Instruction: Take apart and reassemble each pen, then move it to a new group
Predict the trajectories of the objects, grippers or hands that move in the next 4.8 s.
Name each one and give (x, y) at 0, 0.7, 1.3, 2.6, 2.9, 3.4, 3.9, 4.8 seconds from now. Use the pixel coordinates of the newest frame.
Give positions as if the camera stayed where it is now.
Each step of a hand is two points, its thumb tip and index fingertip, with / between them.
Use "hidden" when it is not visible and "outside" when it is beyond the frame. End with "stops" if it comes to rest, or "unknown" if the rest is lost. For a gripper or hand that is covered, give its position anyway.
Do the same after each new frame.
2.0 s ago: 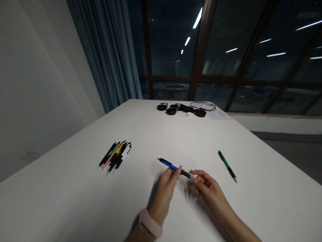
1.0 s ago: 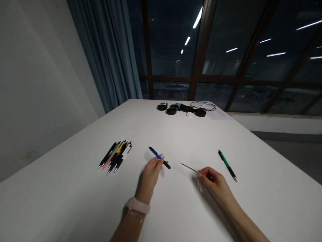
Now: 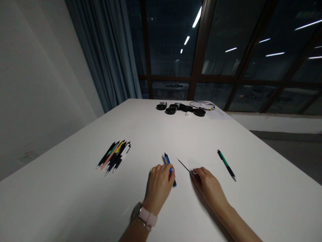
left hand: (172, 170)/(173, 171) (173, 174)/(176, 168) (172, 169)/(173, 168) (163, 163)/(164, 169) (164, 164)/(164, 170) (164, 164)/(164, 170) (174, 169)/(171, 173) (171, 171)/(173, 168)
right hand: (194, 175)/(191, 174) (188, 183)/(183, 181) (189, 175)/(191, 176) (202, 168)/(204, 170) (200, 169)/(200, 167) (197, 170)/(195, 165) (194, 174)/(189, 167) (193, 178)/(188, 170)

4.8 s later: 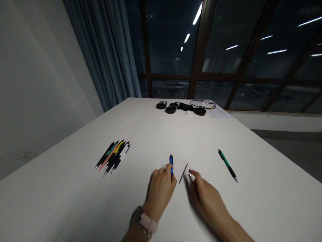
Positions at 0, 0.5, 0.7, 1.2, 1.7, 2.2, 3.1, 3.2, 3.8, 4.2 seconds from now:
blue pen barrel with black grip: (172, 169) (167, 160) (166, 159) (159, 158) (156, 157) (156, 157) (174, 168) stops
left hand: (171, 174)/(174, 171) (168, 169)/(172, 167) (168, 168)/(171, 166) (164, 160)/(164, 160) (161, 159)/(161, 158) (163, 159)/(160, 158) (181, 171)/(178, 170) (181, 171)/(179, 170) (181, 171)/(180, 169) (179, 169)/(178, 169)
right hand: (195, 182)/(189, 174) (184, 181)/(177, 170) (185, 181)/(177, 170) (192, 183)/(183, 172) (190, 187)/(180, 178) (190, 186)/(181, 178) (187, 182)/(184, 177) (187, 183)/(184, 177) (186, 185)/(182, 177) (190, 183)/(185, 175)

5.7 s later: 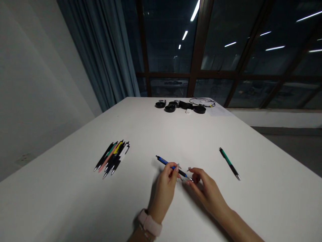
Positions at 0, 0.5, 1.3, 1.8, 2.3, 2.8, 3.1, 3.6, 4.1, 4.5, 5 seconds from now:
right hand: (190, 179)/(188, 172) (188, 184)/(186, 176) (185, 180)/(188, 175) (188, 178)/(188, 178) (189, 173)/(190, 188) (188, 176)/(189, 191) (188, 174)/(190, 186) (185, 178)/(189, 192) (188, 174)/(189, 188) (186, 179)/(187, 190) (187, 176)/(188, 187)

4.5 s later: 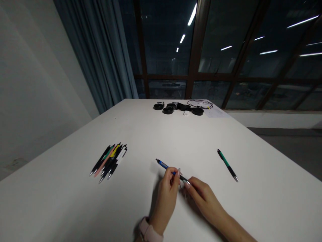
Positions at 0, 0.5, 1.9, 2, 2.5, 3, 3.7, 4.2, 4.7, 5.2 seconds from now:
blue pen barrel with black grip: (173, 171) (172, 172) (173, 172) (173, 171) (174, 172) (174, 173) (175, 173) (180, 173) (227, 154) (236, 160)
left hand: (178, 172)/(179, 175) (178, 173)/(179, 176) (179, 173)/(181, 176) (179, 173)/(181, 176) (179, 175)/(182, 177) (180, 175)/(182, 178) (181, 175)/(183, 178) (185, 177)/(185, 172) (182, 175)/(179, 186) (180, 174)/(177, 186)
right hand: (185, 183)/(187, 194) (187, 180)/(188, 191) (186, 184)/(186, 188) (187, 183)/(186, 189) (186, 184)/(188, 186) (186, 186)/(187, 193) (186, 187)/(188, 189) (190, 186)/(190, 189) (230, 161)/(234, 169) (241, 165)/(245, 175)

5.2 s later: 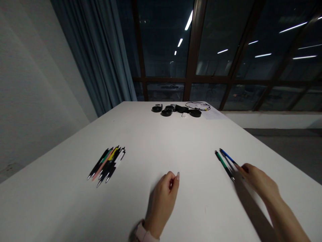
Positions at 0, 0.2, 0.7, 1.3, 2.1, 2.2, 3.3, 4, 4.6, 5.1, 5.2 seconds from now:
white pen with black grip: (117, 162) (117, 162) (117, 162) (117, 162) (117, 162) (117, 162) (123, 168) (172, 170) (180, 176) stops
silver cone tip of white pen: hidden hidden hidden hidden hidden hidden hidden (187, 182) (196, 187) stops
left hand: (178, 176)/(175, 188) (178, 176)/(176, 188) (179, 177)/(176, 188) (179, 177)/(176, 189) (177, 177)/(175, 188) (175, 175)/(173, 186) (120, 170)/(116, 171) (175, 168)/(176, 173) (187, 177)/(188, 177) (186, 174)/(185, 179) (185, 173)/(183, 180)
right hand: (237, 166)/(241, 175) (235, 169)/(240, 177) (232, 170)/(238, 177) (233, 170)/(238, 176) (210, 168)/(214, 178) (205, 173)/(209, 183) (202, 175)/(206, 184) (193, 182)/(194, 199) (193, 180)/(195, 199) (192, 182)/(193, 196) (191, 184)/(194, 195)

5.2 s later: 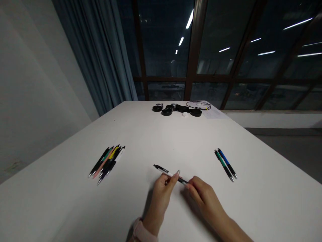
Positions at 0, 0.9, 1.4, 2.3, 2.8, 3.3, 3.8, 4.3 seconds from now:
white pen with black grip: (172, 175) (172, 175) (172, 173) (172, 174) (172, 175) (167, 171) (165, 170) (163, 170)
silver cone tip of white pen: (190, 185) (191, 184) (191, 182) (190, 187) (190, 186) (188, 179) (188, 178) (188, 177)
left hand: (179, 172)/(179, 179) (181, 174)/(183, 179) (183, 175)/(183, 181) (183, 176)/(182, 183) (183, 176)/(183, 184) (178, 172)/(179, 180) (175, 170)/(178, 178) (173, 169)/(176, 177)
right hand: (186, 183)/(188, 194) (187, 181)/(182, 177) (192, 178)/(187, 170) (190, 178)/(184, 175) (190, 178)/(184, 175) (188, 179)/(185, 178) (189, 178)/(186, 181) (190, 177)/(184, 179)

